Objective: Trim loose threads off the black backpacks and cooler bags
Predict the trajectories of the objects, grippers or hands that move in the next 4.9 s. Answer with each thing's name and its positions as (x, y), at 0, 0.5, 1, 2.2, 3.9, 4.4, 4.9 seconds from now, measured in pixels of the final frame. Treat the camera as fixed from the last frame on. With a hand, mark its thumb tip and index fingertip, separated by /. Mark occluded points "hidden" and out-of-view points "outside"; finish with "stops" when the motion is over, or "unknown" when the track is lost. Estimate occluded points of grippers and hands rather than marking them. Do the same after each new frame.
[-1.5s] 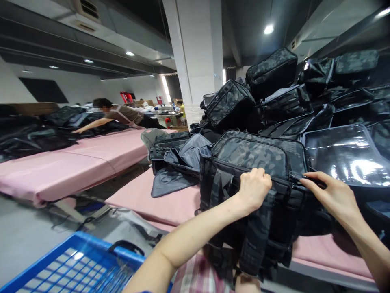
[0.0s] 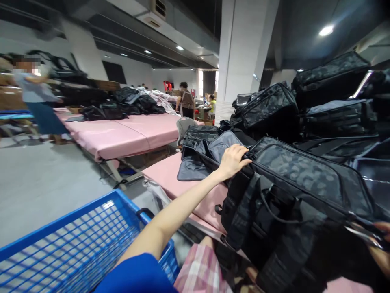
black camouflage backpack: (292, 216) (283, 212) (284, 212) (295, 213) (298, 221) (294, 217) (274, 208)
black thread snips: hidden (383, 226) hidden outside (389, 254) (357, 246) (330, 239)
left hand: (246, 158)/(244, 151) (249, 161)/(247, 160) (244, 155)/(244, 155) (338, 214)/(332, 218) (337, 213)/(335, 215) (243, 180)/(242, 181) (248, 183)/(246, 192)

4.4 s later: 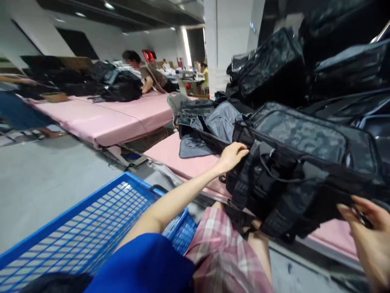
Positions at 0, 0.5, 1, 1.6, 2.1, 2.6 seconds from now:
black camouflage backpack: (299, 175) (279, 168) (296, 171) (291, 171) (286, 171) (290, 174)
black thread snips: (361, 192) (333, 189) (311, 187) (346, 174) (386, 163) outside
left hand: (246, 146)/(245, 147) (252, 148)/(250, 157) (269, 164)/(279, 163) (266, 171)/(270, 172) (263, 172)/(267, 175) (328, 161)/(334, 157)

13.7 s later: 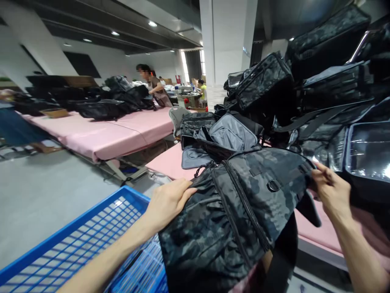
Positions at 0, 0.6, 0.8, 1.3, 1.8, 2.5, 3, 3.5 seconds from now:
black thread snips: (323, 174) (265, 195) (265, 188) (278, 195) (269, 193) (267, 191) (268, 198) (265, 201)
left hand: (194, 187)/(190, 191) (176, 211)/(177, 216) (177, 212)/(177, 217) (178, 213)/(179, 216) (178, 213)/(179, 216) (178, 216)/(178, 218) (179, 217)/(177, 222) (178, 218)/(177, 222)
right hand: (314, 169)/(311, 165) (267, 185)/(268, 176) (269, 181)/(264, 175) (276, 200)/(281, 191) (272, 197)/(277, 191) (270, 191)/(273, 189) (271, 200)/(273, 195) (271, 204)/(270, 201)

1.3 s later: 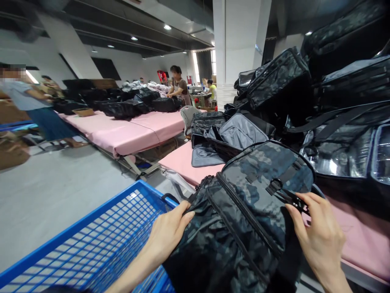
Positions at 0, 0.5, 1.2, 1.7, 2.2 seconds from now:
black thread snips: (294, 201) (284, 198) (282, 196) (282, 203) (279, 206)
right hand: (291, 206)/(298, 197) (286, 202)/(293, 197) (285, 196)/(287, 194) (286, 205)/(287, 200) (286, 210)/(285, 207)

